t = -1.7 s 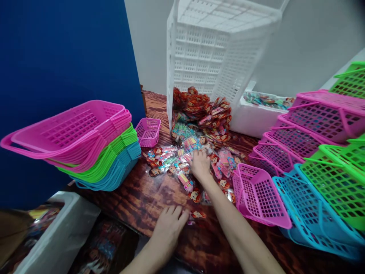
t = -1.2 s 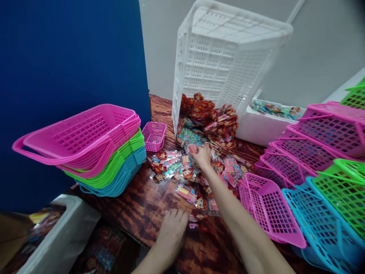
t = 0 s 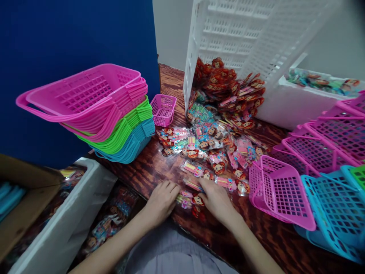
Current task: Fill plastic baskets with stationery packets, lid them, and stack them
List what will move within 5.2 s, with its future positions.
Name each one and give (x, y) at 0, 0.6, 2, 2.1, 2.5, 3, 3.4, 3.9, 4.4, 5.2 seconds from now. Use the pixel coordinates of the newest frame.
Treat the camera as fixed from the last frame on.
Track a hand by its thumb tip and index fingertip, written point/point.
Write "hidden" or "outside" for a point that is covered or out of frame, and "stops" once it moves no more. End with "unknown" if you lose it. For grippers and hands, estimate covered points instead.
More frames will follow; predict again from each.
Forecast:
bunch of cartoon stationery packets: (190, 201) (191, 208) (193, 204) (194, 203) (190, 201) (187, 204) (194, 200) (193, 200) (176, 206) (181, 211)
cartoon packet with yellow and pink stationery: (197, 170) (197, 170) (197, 170) (197, 170) (189, 176) hidden hidden hidden hidden hidden
pink cartoon stationery packet: (231, 185) (231, 185) (225, 190) hidden hidden hidden hidden hidden hidden hidden
left hand: (172, 199)/(181, 192) (171, 204)/(183, 195) (177, 199)/(189, 193) (177, 199)/(188, 194) (175, 200)/(186, 191) (173, 200)/(189, 186) (182, 200)/(187, 194) (182, 205)/(187, 196) (167, 208)/(173, 203) (167, 207)/(175, 204)
right hand: (203, 194)/(197, 187) (203, 199)/(194, 187) (223, 189)/(220, 190) (209, 181)/(207, 183) (193, 178)/(192, 159) (193, 194)/(185, 190) (188, 162)/(189, 169) (161, 132)/(163, 131) (190, 181)/(190, 183) (208, 200)/(209, 202)

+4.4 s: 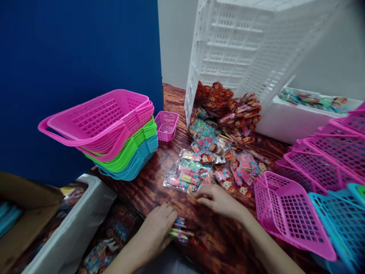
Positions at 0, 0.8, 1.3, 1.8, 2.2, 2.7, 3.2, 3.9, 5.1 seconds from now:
bunch of cartoon stationery packets: (181, 231) (187, 237) (191, 251) (187, 242) (185, 237) (185, 239) (185, 237) (185, 236) (188, 232)
pink and blue cartoon stationery packet: (179, 183) (179, 183) (179, 183) (179, 183) (179, 183) (179, 183) (180, 194) hidden hidden
green cartoon stationery packet: (192, 167) (192, 167) (192, 167) (192, 167) (192, 167) (192, 167) (192, 167) (187, 172) hidden
left hand: (172, 234)/(178, 227) (172, 232)/(181, 228) (181, 238)/(185, 235) (170, 235)/(189, 217) (175, 229)/(181, 222) (170, 235)/(184, 221) (171, 235)/(184, 217) (169, 237)/(189, 216) (174, 239)/(188, 217)
right hand: (196, 202)/(196, 204) (216, 223)/(216, 226) (203, 223)/(193, 205) (196, 186)/(190, 176) (195, 211)/(187, 208) (197, 187)/(194, 180) (193, 194)/(191, 193) (197, 179)/(195, 169) (199, 192)/(200, 198)

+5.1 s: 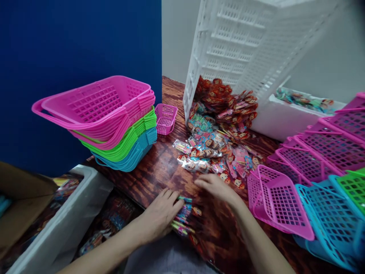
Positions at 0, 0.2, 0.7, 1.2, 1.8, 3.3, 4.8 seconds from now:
bunch of cartoon stationery packets: (185, 218) (185, 218) (185, 215) (185, 214) (183, 213) (179, 210) (273, 194)
left hand: (172, 225)/(185, 205) (170, 223)/(189, 200) (172, 226)/(186, 198) (173, 225)/(186, 198) (167, 220)/(183, 195) (173, 210)/(178, 197) (259, 189)/(255, 172)
right hand: (196, 182)/(197, 188) (196, 157)/(195, 160) (193, 144)/(194, 142) (185, 152)/(189, 147) (173, 152)/(171, 149) (179, 222)/(179, 189) unknown

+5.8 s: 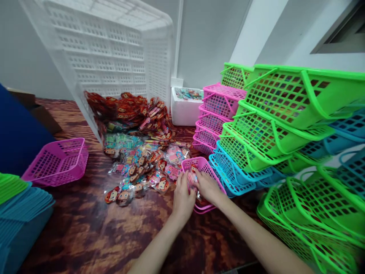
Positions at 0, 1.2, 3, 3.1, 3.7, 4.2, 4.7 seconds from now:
bunch of cartoon stationery packets: hidden hidden (122, 174) (122, 176) (133, 236) (148, 229) (150, 238)
left hand: (189, 189)/(188, 171) (203, 195)/(205, 192) (128, 174)/(126, 172) (128, 177)/(126, 175) (118, 253)/(126, 227) (131, 251)/(137, 224) (134, 257)/(143, 243)
right hand: (195, 182)/(194, 169) (203, 182)/(200, 181) (121, 171)/(129, 161) (121, 175)/(126, 164) (148, 239)/(129, 223) (156, 237)/(151, 204) (168, 232)/(157, 230)

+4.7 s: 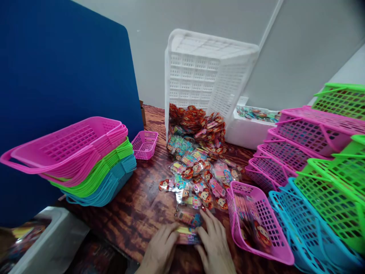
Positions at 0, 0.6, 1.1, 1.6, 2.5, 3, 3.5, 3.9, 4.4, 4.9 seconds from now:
bunch of cartoon stationery packets: (187, 234) (187, 233) (186, 233) (189, 232) (188, 235) (188, 237) (187, 235) (188, 236) (191, 246) (190, 246)
left hand: (173, 239)/(181, 233) (172, 243)/(178, 220) (169, 242)/(170, 207) (171, 244)/(173, 209) (170, 243)/(174, 210) (169, 240)/(179, 210) (171, 241)/(178, 217) (170, 241)/(178, 234) (179, 241)/(183, 243) (178, 241)/(181, 245)
right hand: (203, 240)/(194, 231) (208, 245)/(196, 224) (205, 247)/(199, 221) (206, 246)/(200, 224) (205, 248)/(199, 226) (204, 249)/(197, 227) (203, 251)/(197, 229) (203, 251)/(195, 230) (202, 232)/(197, 227) (198, 217)/(194, 195)

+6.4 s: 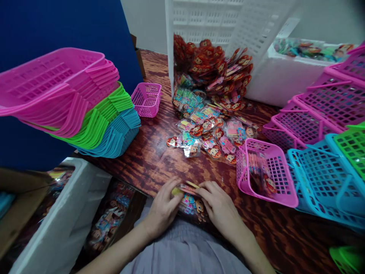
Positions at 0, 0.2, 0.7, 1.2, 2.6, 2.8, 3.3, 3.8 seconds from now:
bunch of cartoon stationery packets: (191, 202) (192, 201) (195, 201) (198, 194) (192, 206) (195, 201) (190, 195) (184, 203)
pink mermaid stationery packet: hidden hidden hidden hidden (226, 146) (226, 146) (194, 168) (193, 180)
left hand: (176, 200)/(184, 196) (176, 199)/(184, 194) (184, 193)/(196, 181) (186, 194)/(191, 192) (181, 197)/(189, 196) (179, 195)/(197, 184) (179, 193)/(185, 189) (173, 202)/(180, 196)
right hand: (203, 197)/(191, 192) (205, 201)/(192, 184) (198, 194)/(190, 184) (213, 146)/(216, 143) (195, 189)/(202, 196) (212, 158)/(214, 153) (197, 163)/(196, 156) (192, 163)/(187, 161)

